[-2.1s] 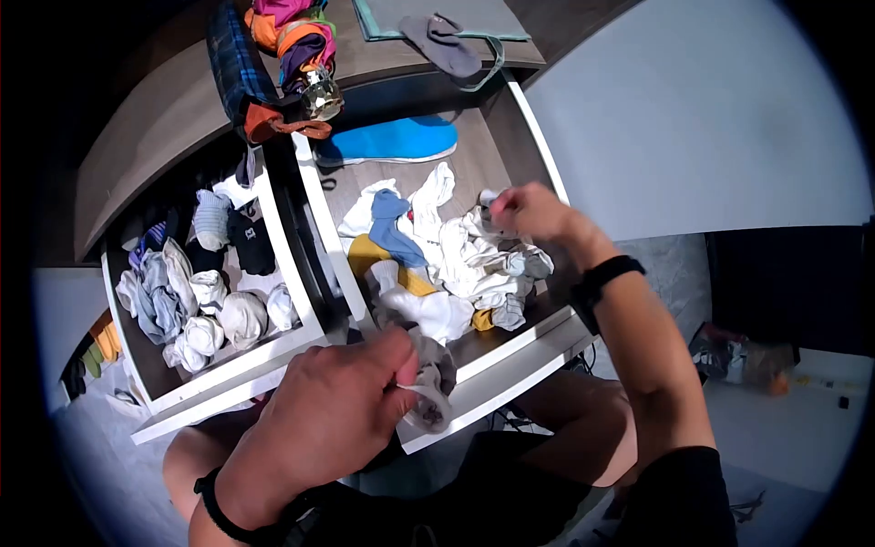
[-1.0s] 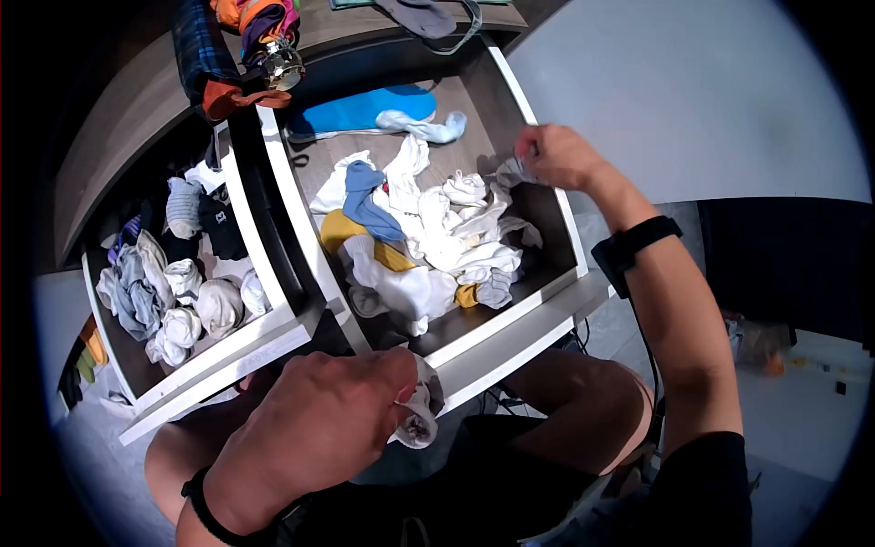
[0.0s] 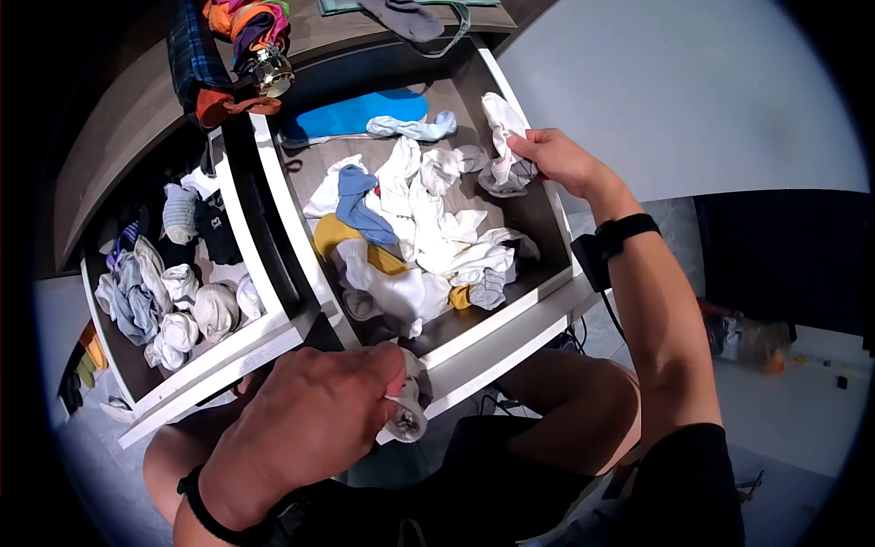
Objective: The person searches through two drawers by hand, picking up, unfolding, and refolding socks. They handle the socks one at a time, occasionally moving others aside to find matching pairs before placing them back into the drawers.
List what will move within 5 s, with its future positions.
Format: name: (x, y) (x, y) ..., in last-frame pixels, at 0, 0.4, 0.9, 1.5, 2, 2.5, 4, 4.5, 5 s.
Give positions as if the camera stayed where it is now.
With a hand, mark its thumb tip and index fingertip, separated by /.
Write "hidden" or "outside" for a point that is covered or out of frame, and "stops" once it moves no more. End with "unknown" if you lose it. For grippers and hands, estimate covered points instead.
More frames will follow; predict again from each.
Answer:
off-white sock: (407, 399) (407, 392) (405, 394) (408, 399) (414, 340) hidden (336, 456) (324, 445) (309, 538)
white sock: (505, 144) (499, 135) (419, 126) (419, 126) (502, 154) (466, 386) (79, 362) (104, 366) (132, 370)
left hand: (386, 411)/(377, 391) (385, 408)/(376, 387) (386, 407)/(379, 388) (393, 400)/(384, 386) (387, 388)/(377, 367) (393, 433)/(473, 375) unknown
right hand: (505, 142)/(505, 156) (507, 145)/(496, 143) (510, 189)/(509, 187) (429, 201)/(420, 171) (571, 121)/(559, 107) (508, 503)/(504, 513) (429, 477)/(431, 474) (350, 433)/(341, 426) (332, 472)/(305, 459)

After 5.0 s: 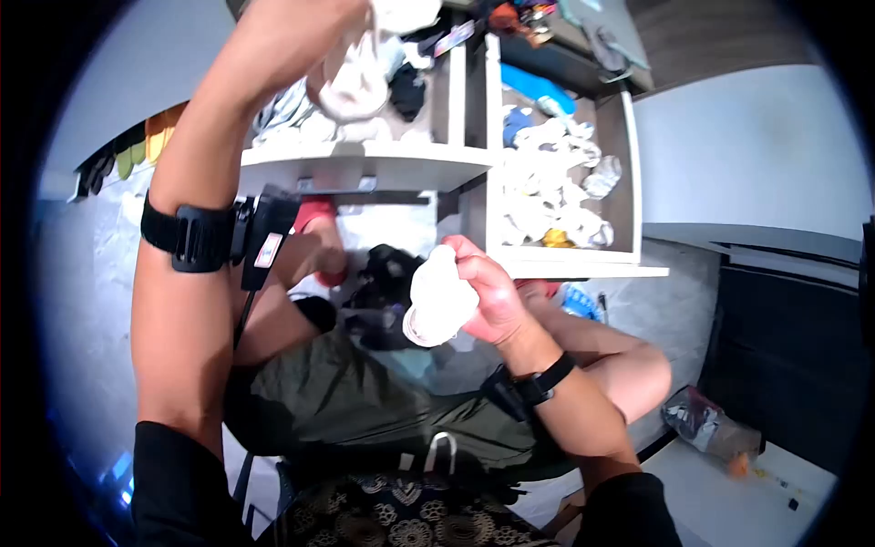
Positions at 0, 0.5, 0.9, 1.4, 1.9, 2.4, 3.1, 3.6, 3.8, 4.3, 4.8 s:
off-white sock: (439, 297) (701, 290) (744, 313) (543, 190) (540, 149) (580, 162) (536, 121) (576, 112) (514, 52) (462, 90) hidden
white sock: (358, 75) (463, 146) (497, 153) (552, 115) (557, 116) (578, 152) (535, 112) (575, 111) (516, 53) (462, 90) hidden
left hand: (353, 4)/(367, 4) (495, 95)/(513, 93) (535, 111)/(544, 108) (550, 101)/(535, 94) (551, 114)/(549, 107) (570, 211)/(576, 175) (527, 103)/(503, 109) (578, 128)/(560, 113) (499, 65)/(488, 40) (445, 47)/(424, 38) (529, 125)/(527, 113)
right hand: (458, 274)/(443, 248) (695, 225)/(688, 211) (713, 214)/(723, 217) (578, 150)/(579, 133) (557, 129)/(557, 131) (597, 158)/(584, 147) (476, 189)/(504, 200) (545, 167)/(557, 154) (556, 177)/(563, 136) (784, 190)/(775, 163) (626, 224)/(621, 220)

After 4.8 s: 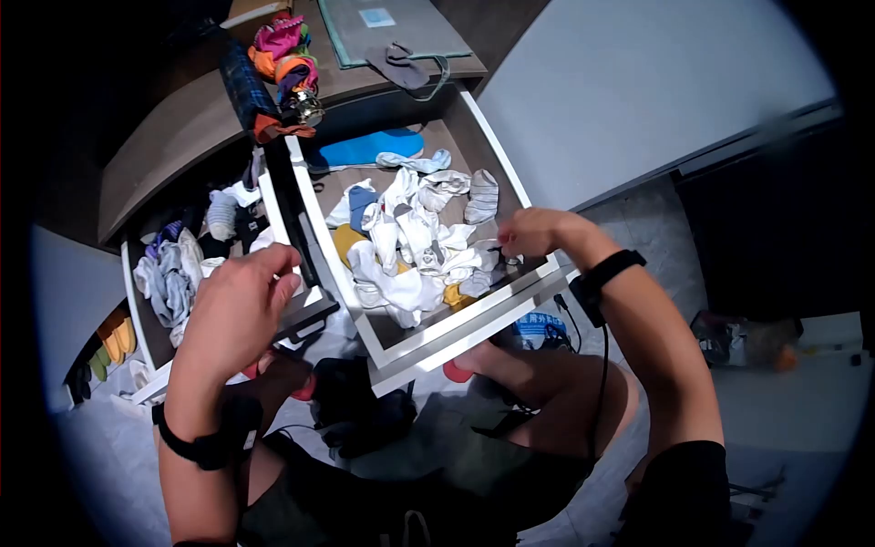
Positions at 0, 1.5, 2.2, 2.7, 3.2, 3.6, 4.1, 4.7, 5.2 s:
white ankle sock: hidden (331, 175) (328, 179) (390, 225) (325, 192) (320, 172) (292, 155) (365, 224) (381, 223)
crumpled white sock: hidden (487, 249) (480, 189) (464, 220) (546, 211) (516, 255) hidden hidden hidden
white ankle sock: hidden hidden hidden hidden hidden hidden (466, 208) (505, 244) (560, 215)
left hand: (289, 283)/(285, 268) (321, 129)/(353, 141) (296, 130)/(345, 133) (364, 174)/(420, 184) (323, 157)/(347, 158) (316, 134)/(342, 137) (285, 121)/(319, 130) (378, 213)/(393, 190) (374, 206)/(405, 195)
right hand: (509, 251)/(506, 245) (462, 214)/(462, 221) (500, 173)/(492, 151) (483, 237)/(471, 209) (565, 192)/(560, 176) (509, 238)/(505, 229) (489, 209)/(481, 200) (521, 239)/(519, 198) (567, 183)/(562, 169)

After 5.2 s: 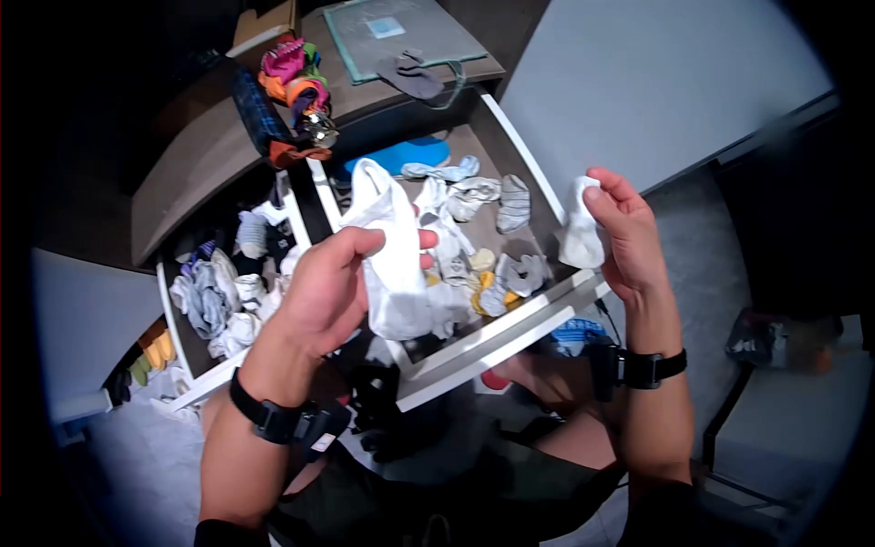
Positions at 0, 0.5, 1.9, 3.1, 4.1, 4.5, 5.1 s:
white ankle sock: (390, 249) (396, 246) (402, 250) (435, 266) (407, 271) (431, 286) (465, 277)
white ankle sock: (582, 226) (541, 243) (519, 255) (453, 259) (415, 275) (436, 286) (465, 277)
left hand: (378, 234)/(415, 216) (364, 214)/(423, 211) (353, 220)/(400, 211) (431, 285)/(436, 312) (373, 239)/(414, 238) (397, 280)/(437, 262) (434, 282)/(466, 288)
right hand: (587, 191)/(583, 175) (567, 228)/(553, 190) (544, 233)/(525, 188) (480, 258)/(470, 233) (451, 268)/(438, 254) (461, 247)/(461, 235) (516, 219)/(490, 218)

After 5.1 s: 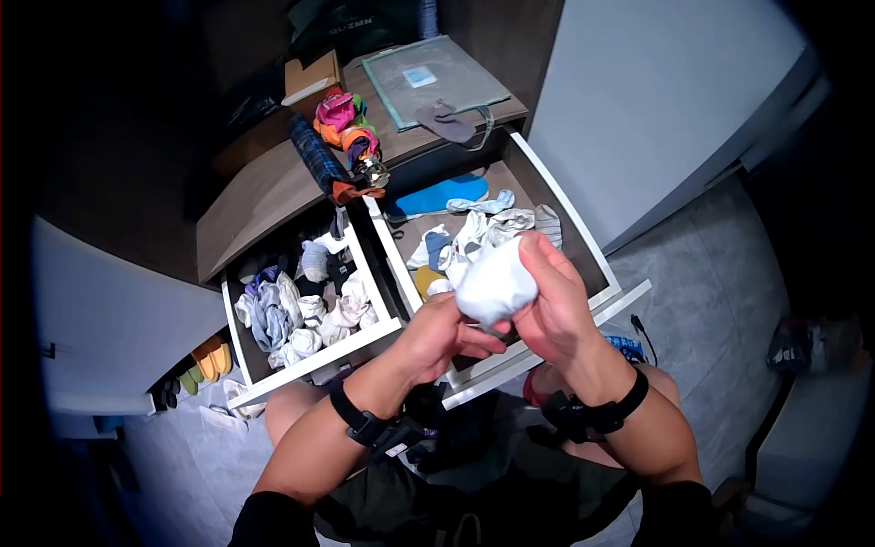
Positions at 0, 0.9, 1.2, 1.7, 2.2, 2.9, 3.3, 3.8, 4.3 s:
white ankle sock: (495, 284) (425, 322) (308, 274) hidden hidden hidden hidden hidden hidden
white ankle sock: (495, 284) (425, 322) (308, 274) hidden hidden hidden hidden hidden hidden
white and gray printed sock: hidden hidden hidden (469, 265) (478, 269) (412, 237) (404, 236) (398, 239) (376, 243)
left hand: (472, 291)/(499, 297) (412, 287)/(430, 283) (304, 257)/(293, 263) (350, 235)/(346, 240) (339, 230)/(334, 238) (396, 259)/(401, 235) (390, 253)/(394, 233) (396, 253)/(403, 237) (384, 250)/(395, 238)
right hand: (527, 236)/(509, 238) (441, 293)/(432, 281) (585, 195)/(578, 189) (520, 261)/(520, 259) (515, 299)/(504, 297) (475, 253)/(467, 255) (560, 304)/(556, 305) (524, 315)/(521, 322) (480, 338)/(480, 330)

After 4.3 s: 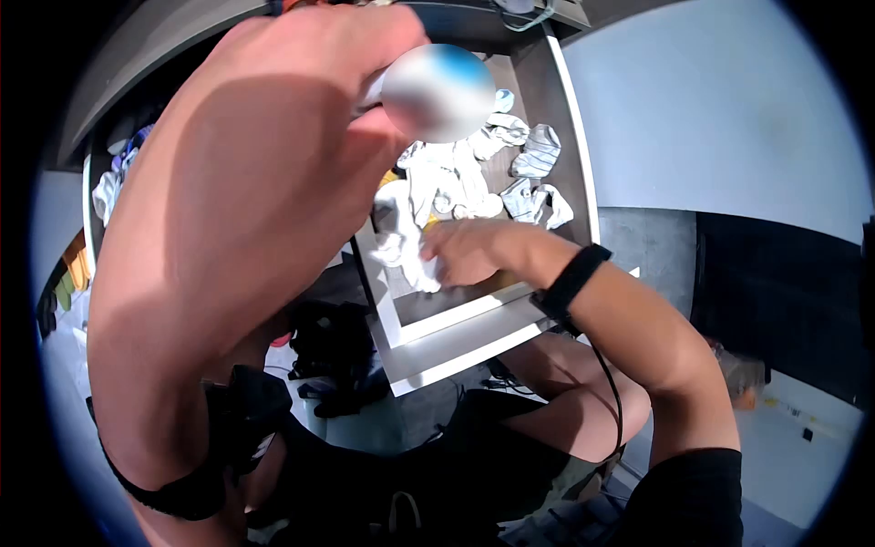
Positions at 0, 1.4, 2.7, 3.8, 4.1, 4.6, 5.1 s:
white and gray printed sock: (390, 93) (415, 60) (303, 12) hidden hidden hidden (200, 29)
yellow insole: (390, 187) (390, 187) (383, 221) (135, 143) (150, 103) hidden hidden
blue sock: (404, 135) (404, 135) (404, 135) (404, 135) (404, 135) (404, 135) (385, 182)
left hand: (419, 120)/(460, 100) (392, 59)/(393, 53) (264, 9)/(281, 2) unknown
right hand: (437, 279)/(432, 262) (453, 262)/(447, 239) (383, 178)/(371, 154) (173, 99)/(173, 115) (171, 94)/(200, 70) (451, 48)/(459, 58) (410, 236)/(406, 198)

